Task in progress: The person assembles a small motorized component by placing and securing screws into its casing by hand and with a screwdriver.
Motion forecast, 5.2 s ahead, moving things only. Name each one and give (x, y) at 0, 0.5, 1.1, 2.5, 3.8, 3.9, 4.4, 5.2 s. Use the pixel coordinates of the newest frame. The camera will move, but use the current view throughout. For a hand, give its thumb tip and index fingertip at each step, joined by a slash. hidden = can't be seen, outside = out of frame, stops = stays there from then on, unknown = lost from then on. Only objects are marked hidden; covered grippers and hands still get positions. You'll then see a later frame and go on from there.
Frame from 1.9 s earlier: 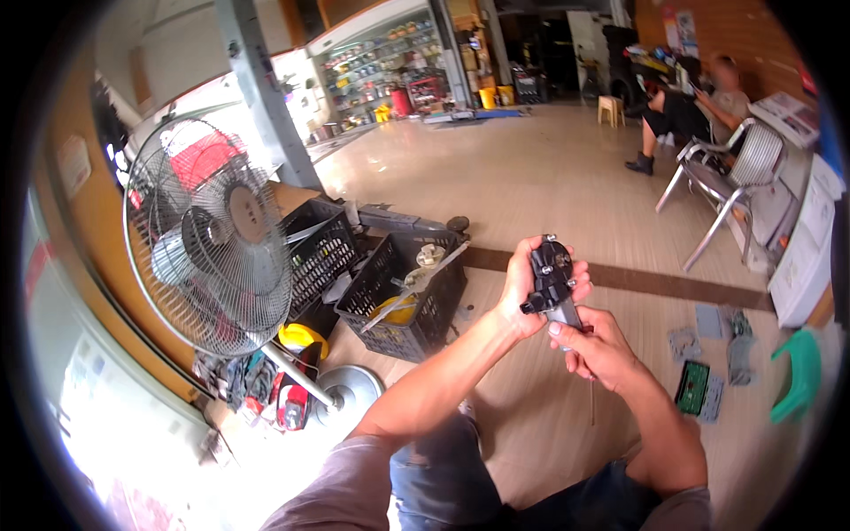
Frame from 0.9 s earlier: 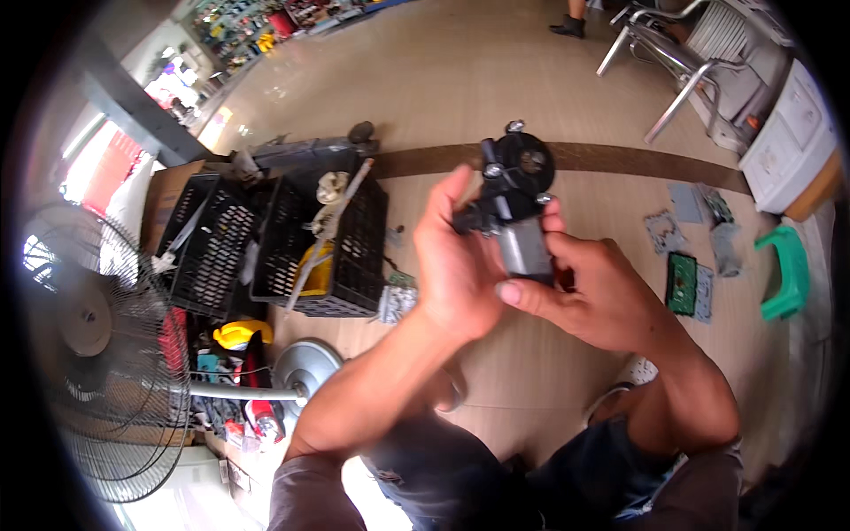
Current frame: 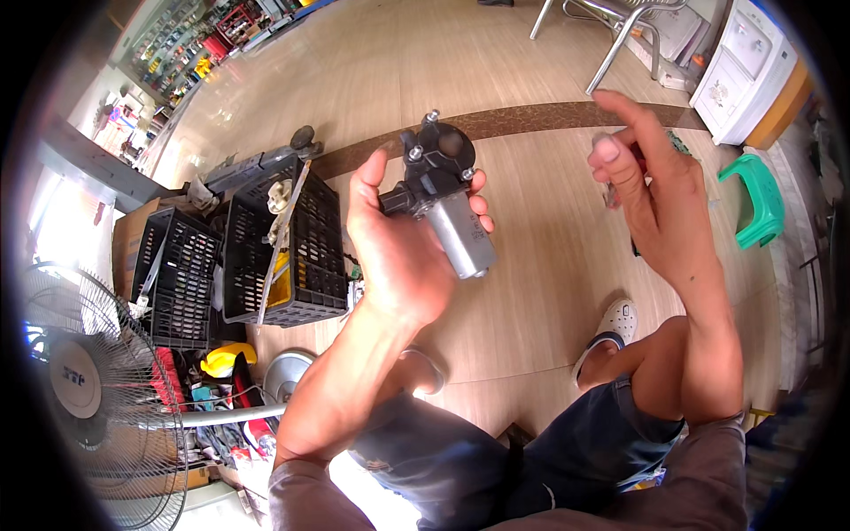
black and silver gear motor: (441, 194) (456, 192) (476, 200) (476, 205) (469, 208) (470, 208) stops
red-handled screwdriver: (615, 190) (587, 214) (580, 245) (581, 247) (585, 249) (583, 246) (582, 246) hidden
left hand: (379, 153)/(462, 150) (390, 165)/(478, 153) (423, 191)/(490, 158) (423, 209)/(482, 156) (392, 204)/(480, 172) (396, 206)/(478, 170) (404, 210)/(478, 173) (406, 212)/(480, 175)
right hand: (608, 137)/(604, 107) (537, 195)/(537, 180) (529, 208)/(529, 198) (529, 222)/(522, 195) (525, 220)/(522, 204) (525, 218)/(523, 204) (529, 221)/(530, 210) (531, 223)/(528, 211)

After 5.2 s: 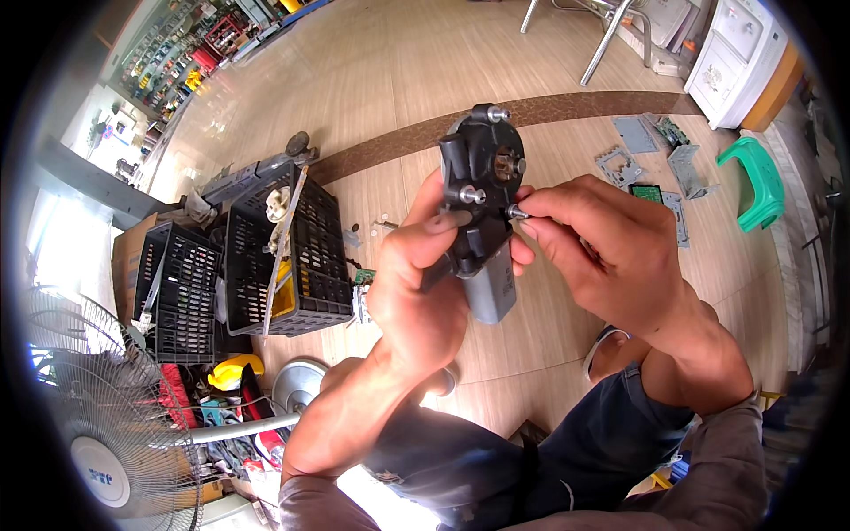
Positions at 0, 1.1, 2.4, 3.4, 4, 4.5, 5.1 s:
black and silver gear motor: (482, 212) (484, 215) (482, 220) (496, 236) (496, 238) stops
red-handled screwdriver: hidden hidden (597, 238) (598, 256) (600, 258) (595, 255) (592, 257)
left hand: (412, 215)/(485, 172) (438, 228)/(489, 166) (439, 224)/(486, 167) (449, 203)/(509, 184) (451, 204)/(508, 185) (457, 206)/(505, 187) (470, 215)/(495, 183)
right hand: (541, 220)/(538, 208) (534, 220)/(539, 217) (534, 217)/(543, 230) (527, 228)/(532, 218) (532, 230)/(528, 211) (525, 235)/(527, 221) (529, 234)/(524, 218)

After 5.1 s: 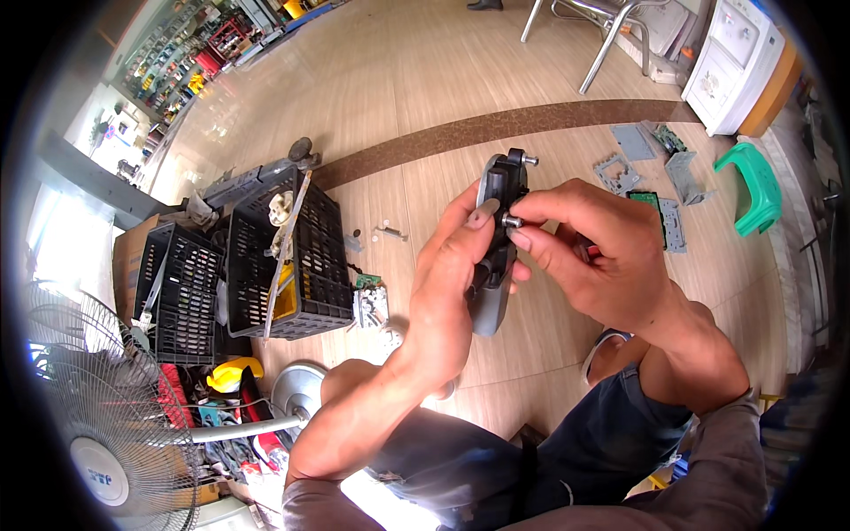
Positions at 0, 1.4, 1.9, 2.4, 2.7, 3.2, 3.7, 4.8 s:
black and silver gear motor: (497, 242) (524, 265) (521, 260) (536, 235) (532, 281) (529, 266) (500, 276) (437, 312)
red-handled screwdriver: (590, 252) (641, 240) (622, 230) (621, 238) (621, 312) (622, 258) (577, 241) hidden
left hand: (474, 212)/(497, 185) (544, 328)/(504, 210) (544, 304)/(498, 197) (566, 279)/(523, 171) (552, 326)/(532, 221) (544, 313)/(523, 220) (498, 329)/(482, 220) (413, 236)/(446, 237)
right hand: (530, 231)/(525, 216) (574, 215)/(554, 206) (560, 218)/(554, 209) (597, 163)/(583, 193) (595, 229)/(577, 245) (568, 236)/(565, 231) (517, 232)/(518, 221) (458, 250)/(458, 251)

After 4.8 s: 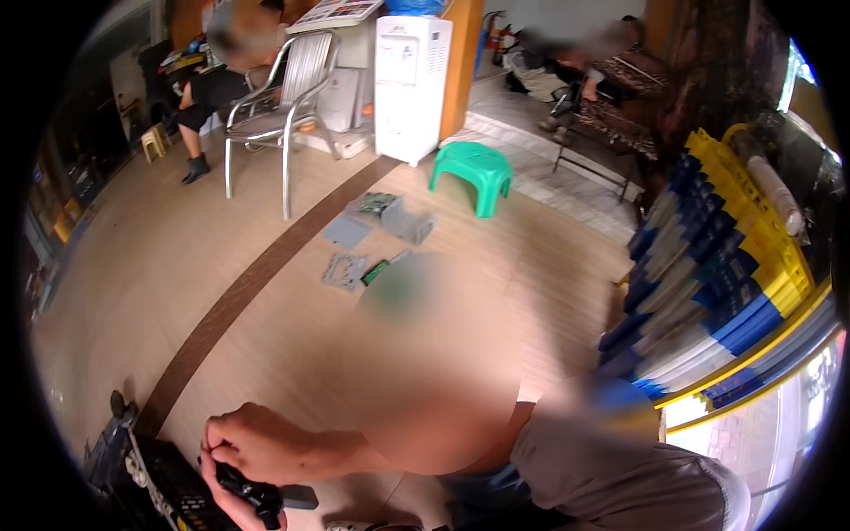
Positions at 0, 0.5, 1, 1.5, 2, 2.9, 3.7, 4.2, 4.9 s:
black and silver gear motor: (259, 494) (260, 486) (271, 483) (263, 486) (266, 487) (270, 486) (253, 479) stops
red-handled screwdriver: hidden hidden (265, 437) (246, 436) (255, 436) (298, 388) (279, 385) (272, 395) (269, 398)
left hand: (200, 451)/(220, 438) (201, 445)/(222, 437) (223, 451)/(256, 439) (212, 449)/(243, 444) (215, 452)/(251, 437) (217, 451)/(243, 432) (195, 455)/(219, 426) (192, 456)/(214, 425) unknown
right hand: (221, 448)/(223, 448) (218, 444)/(222, 440) (244, 449)/(246, 447) (228, 448)/(229, 445) (227, 444)/(244, 442) (294, 399)/(244, 362) (282, 336)/(272, 322) (269, 345)/(263, 334) (263, 352)/(259, 339)

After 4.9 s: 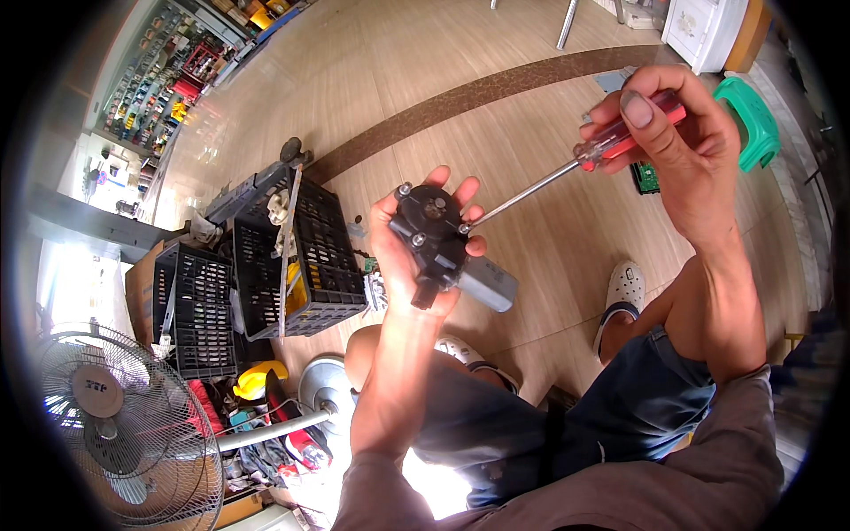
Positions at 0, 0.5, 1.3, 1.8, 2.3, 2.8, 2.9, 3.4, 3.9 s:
red-handled screwdriver: (594, 151) (591, 158) (571, 149) (554, 150) stops
right hand: (633, 98)/(621, 88) (623, 115)/(621, 97) (594, 116)/(595, 70) (575, 122)/(577, 82) (577, 119)/(571, 90) (572, 117)/(566, 88) (574, 110)/(569, 81) (581, 106)/(569, 66) (575, 121)/(564, 70)

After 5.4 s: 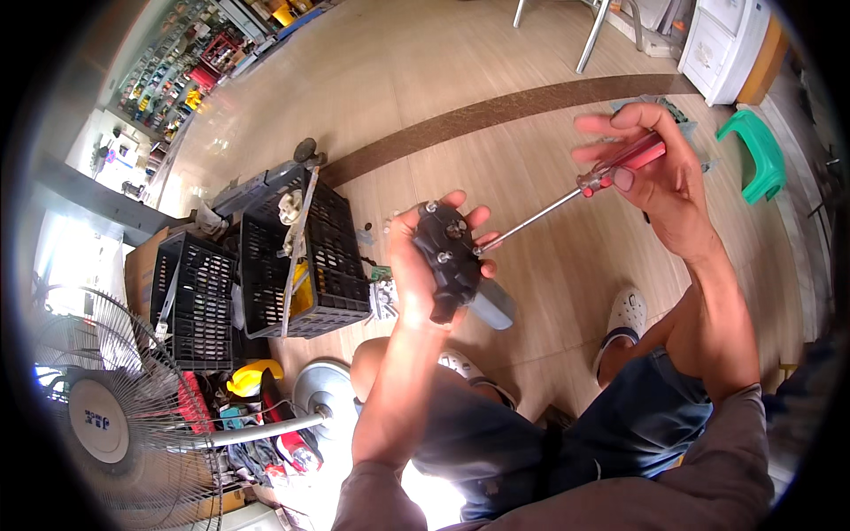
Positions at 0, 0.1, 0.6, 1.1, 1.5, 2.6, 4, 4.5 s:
black and silver gear motor: (453, 262) (447, 265) (420, 253) (406, 265) (415, 249) (428, 245) stops
red-handled screwdriver: (592, 183) (579, 184) (522, 171) (495, 176) (514, 157) (544, 133) (547, 161) (560, 162)
left hand: (417, 209)/(462, 195) (410, 214)/(454, 200) (374, 213)/(413, 198) (361, 223)/(403, 207) (370, 210)/(414, 194) (381, 196)/(431, 176) stops
right hand: (614, 157)/(614, 121) (599, 162)/(599, 126) (535, 146)/(538, 121) (493, 153)/(504, 118) (521, 144)/(514, 98) (558, 107)/(544, 66) (569, 115)/(547, 99) (576, 111)/(557, 97)

